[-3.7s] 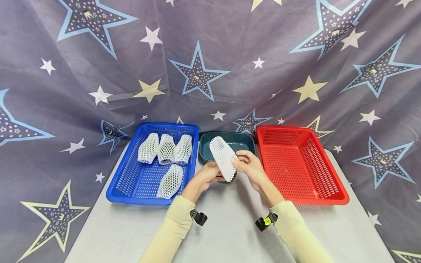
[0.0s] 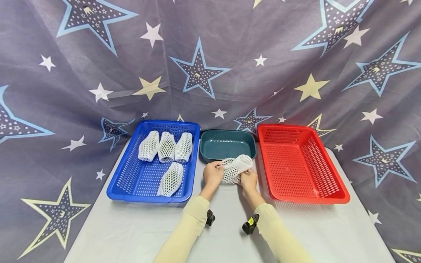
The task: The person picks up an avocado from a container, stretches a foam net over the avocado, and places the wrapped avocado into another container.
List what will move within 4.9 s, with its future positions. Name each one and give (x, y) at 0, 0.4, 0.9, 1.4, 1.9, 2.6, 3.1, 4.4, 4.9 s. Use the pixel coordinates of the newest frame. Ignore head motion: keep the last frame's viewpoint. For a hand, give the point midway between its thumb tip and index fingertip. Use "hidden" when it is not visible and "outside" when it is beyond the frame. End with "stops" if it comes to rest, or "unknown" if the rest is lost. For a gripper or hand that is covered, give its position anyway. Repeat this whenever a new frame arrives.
white foam net sleeve: (235, 169) (232, 171) (229, 169) (228, 171) (228, 171) (226, 170) (225, 170) (226, 162) (230, 154)
dark green avocado: (229, 173) (229, 173) (229, 173) (229, 173) (229, 173) (229, 173) (229, 173) (227, 162) (230, 154)
left hand: (217, 164) (214, 164) (214, 170) (214, 171) (213, 172) (211, 173) (209, 169) (218, 165) (219, 159)
right hand: (234, 167) (229, 171) (233, 167) (232, 172) (231, 173) (230, 172) (229, 170) (225, 167) (228, 160)

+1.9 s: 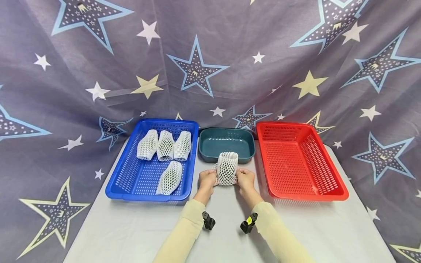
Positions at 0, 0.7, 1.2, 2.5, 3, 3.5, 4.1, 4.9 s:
white foam net sleeve: (227, 169) (225, 168) (224, 169) (225, 160) (229, 152) (228, 150) (225, 150) (207, 144)
dark green avocado: (226, 172) (226, 172) (226, 172) (225, 160) (229, 152) (229, 151) (225, 151) (207, 143)
left hand: (212, 171) (210, 171) (208, 167) (216, 164) (218, 158) (217, 156) (215, 155) (202, 146)
right hand: (230, 171) (229, 170) (228, 169) (224, 165) (227, 159) (227, 157) (225, 157) (208, 149)

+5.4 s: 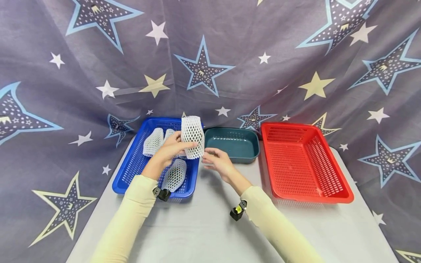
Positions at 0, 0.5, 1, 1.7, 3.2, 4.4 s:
white foam net sleeve: (192, 137) (173, 140) (160, 155) (158, 169) (157, 173) (156, 173)
dark green avocado: (192, 137) (173, 140) (160, 154) (158, 169) (157, 173) (156, 173)
left hand: (188, 139) (169, 142) (154, 159) (150, 169) (150, 172) (205, 134)
right hand: (199, 152) (190, 166) (190, 167) (190, 167) (190, 167) (222, 132)

